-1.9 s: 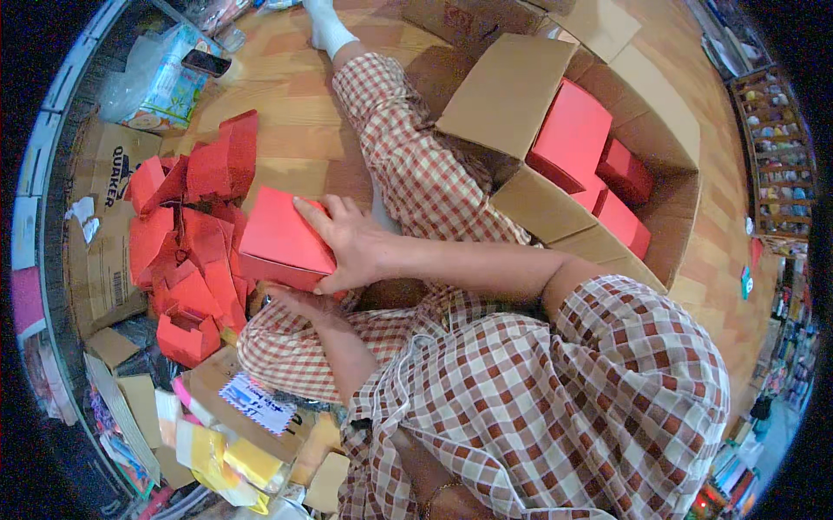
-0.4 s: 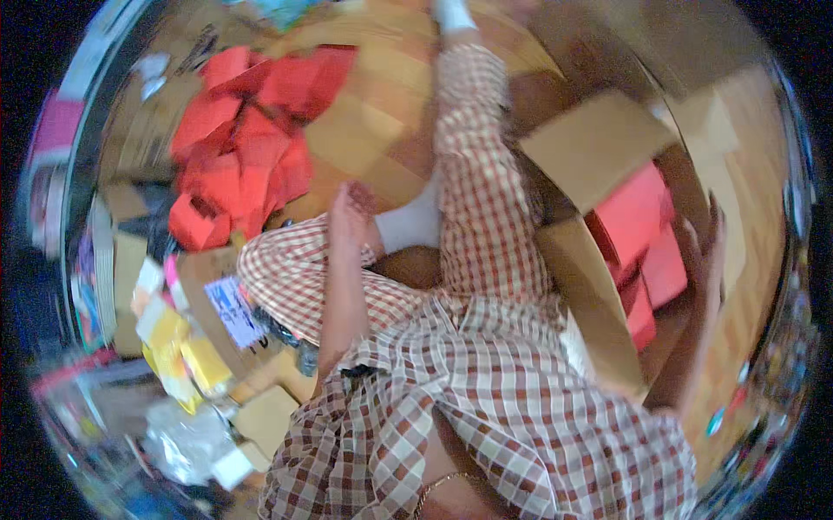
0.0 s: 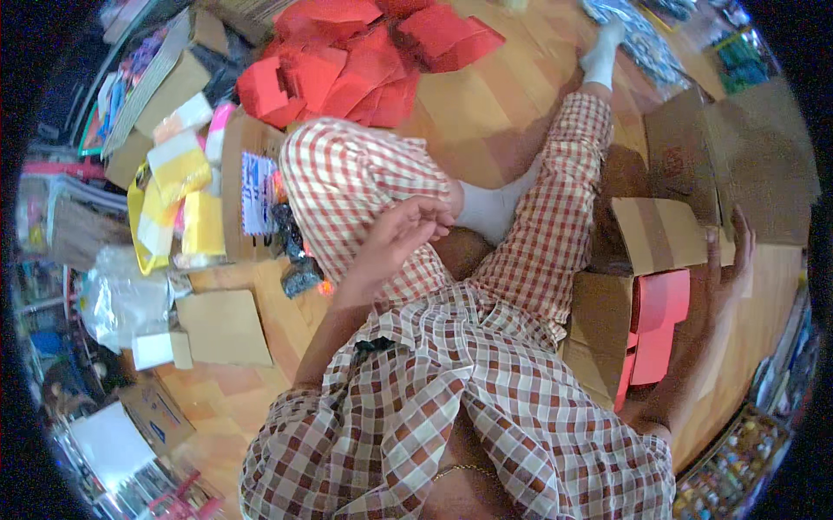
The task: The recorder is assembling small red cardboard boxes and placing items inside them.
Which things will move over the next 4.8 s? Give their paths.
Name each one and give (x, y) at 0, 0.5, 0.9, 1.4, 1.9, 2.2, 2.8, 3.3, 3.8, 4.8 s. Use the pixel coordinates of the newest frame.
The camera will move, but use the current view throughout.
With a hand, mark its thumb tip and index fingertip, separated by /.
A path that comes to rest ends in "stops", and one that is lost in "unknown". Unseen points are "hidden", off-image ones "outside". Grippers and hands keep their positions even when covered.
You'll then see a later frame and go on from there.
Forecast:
black plastic packet: (301, 279) (301, 279) (297, 274) (306, 253) (322, 196) (314, 216) (314, 216) (314, 216) (314, 216) hidden
orange multicolored packet: (327, 285) (327, 285) (325, 273) (332, 257) (349, 194) (347, 205) (347, 205) (347, 205) (347, 205) hidden
left hand: (433, 223)/(448, 211) (314, 267)/(283, 247) (342, 291)/(286, 280) (354, 261)/(297, 248) (368, 203)/(311, 187) (341, 263)/(310, 242) (314, 326)/(291, 318) unknown
right hand: (718, 238)/(734, 215) (643, 314)/(652, 316) (637, 322)/(640, 333) (641, 322)/(637, 328) (630, 304)/(630, 309) (624, 292)/(624, 296) (605, 275)/(608, 277) (570, 235)/(576, 233) (543, 219)/(551, 215) (573, 276)/(581, 268)

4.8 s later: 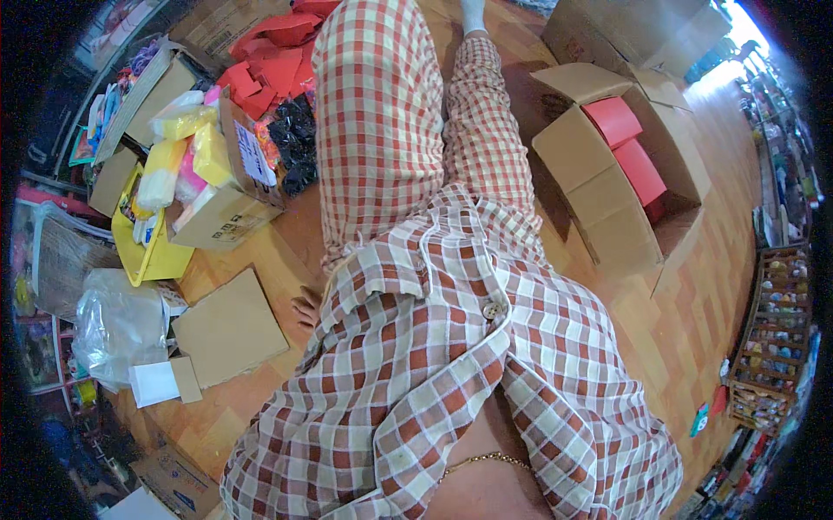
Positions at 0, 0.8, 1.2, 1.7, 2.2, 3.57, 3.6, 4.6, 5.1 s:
red cardboard box: (404, 25) (404, 25) (404, 25) (404, 25) (404, 25) outside outside (465, 7) (472, 41)
left hand: (390, 158)/(364, 116) (489, 112)/(525, 163) (483, 141)/(526, 175) (305, 232)/(304, 232) (398, 1)/(396, 4) (335, 23)/(359, 18) (335, 23)/(359, 18) (450, 9)/outside (456, 12)/(451, 12)
right hand: (568, 149)/(573, 144) (631, 193)/(634, 187) (657, 225)/(659, 217) (697, 69)/(692, 58) outside outside outside outside (548, 18)/outside

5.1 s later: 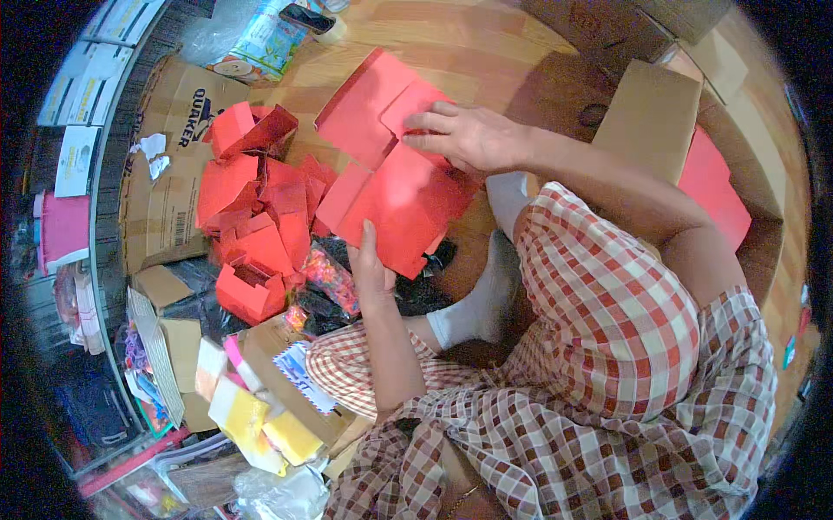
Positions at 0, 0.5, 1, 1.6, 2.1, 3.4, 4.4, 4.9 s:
red cardboard box: (394, 175) (392, 198) (409, 200) (387, 150) (386, 190) (453, 202) (433, 195) (421, 201)
left hand: (369, 221)/(361, 200) (350, 231)/(366, 213) (373, 225)/(372, 211) (356, 223)/(335, 201) (372, 203)/(338, 188) (356, 178)/(359, 160) (426, 200)/(366, 179) (413, 208)/(358, 183)
right hand: (451, 153)/(414, 139) (442, 205)/(392, 157) (425, 209)/(388, 163) (413, 105)/(417, 115) (415, 145)/(419, 170) (418, 176)/(413, 173) (460, 161)/(409, 129) (441, 159)/(419, 143)

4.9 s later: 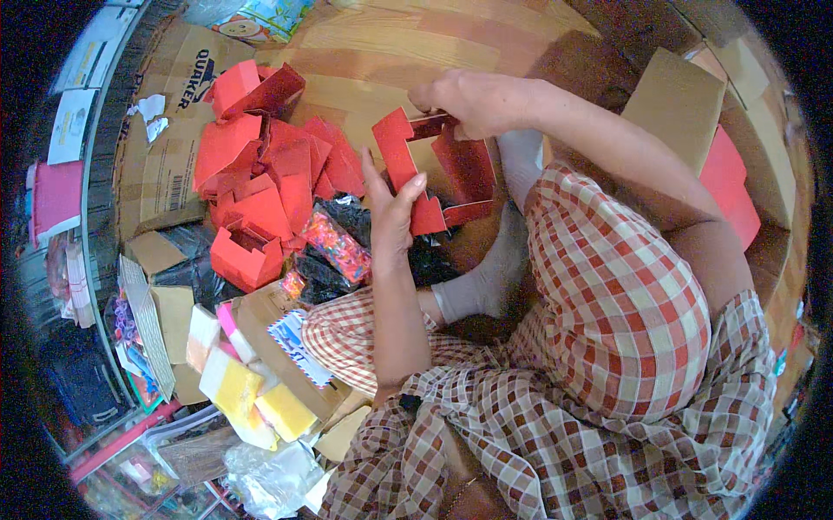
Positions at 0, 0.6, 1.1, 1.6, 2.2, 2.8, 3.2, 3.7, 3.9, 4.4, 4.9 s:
red cardboard box: (435, 169) (431, 170) (366, 165) (370, 171) (392, 162) (414, 144) (415, 156) (388, 161) (392, 159) (395, 161) (367, 170)
left hand: (424, 176)/(366, 148) (435, 182)/(386, 146) (376, 171)/(328, 160) (385, 172)/(339, 160) (396, 168)/(342, 159) (424, 170)/(366, 156) (381, 172)/(382, 159) unknown
right hand: (457, 128)/(435, 109) (430, 113)/(436, 98) (433, 185)/(412, 172) (439, 189)/(418, 185) (434, 158)/(428, 146) (450, 160)/(436, 149) (446, 158)/(430, 134) (446, 160)/(432, 150) (436, 146)/(408, 125) (445, 167)/(415, 149) (397, 154)/(350, 111)

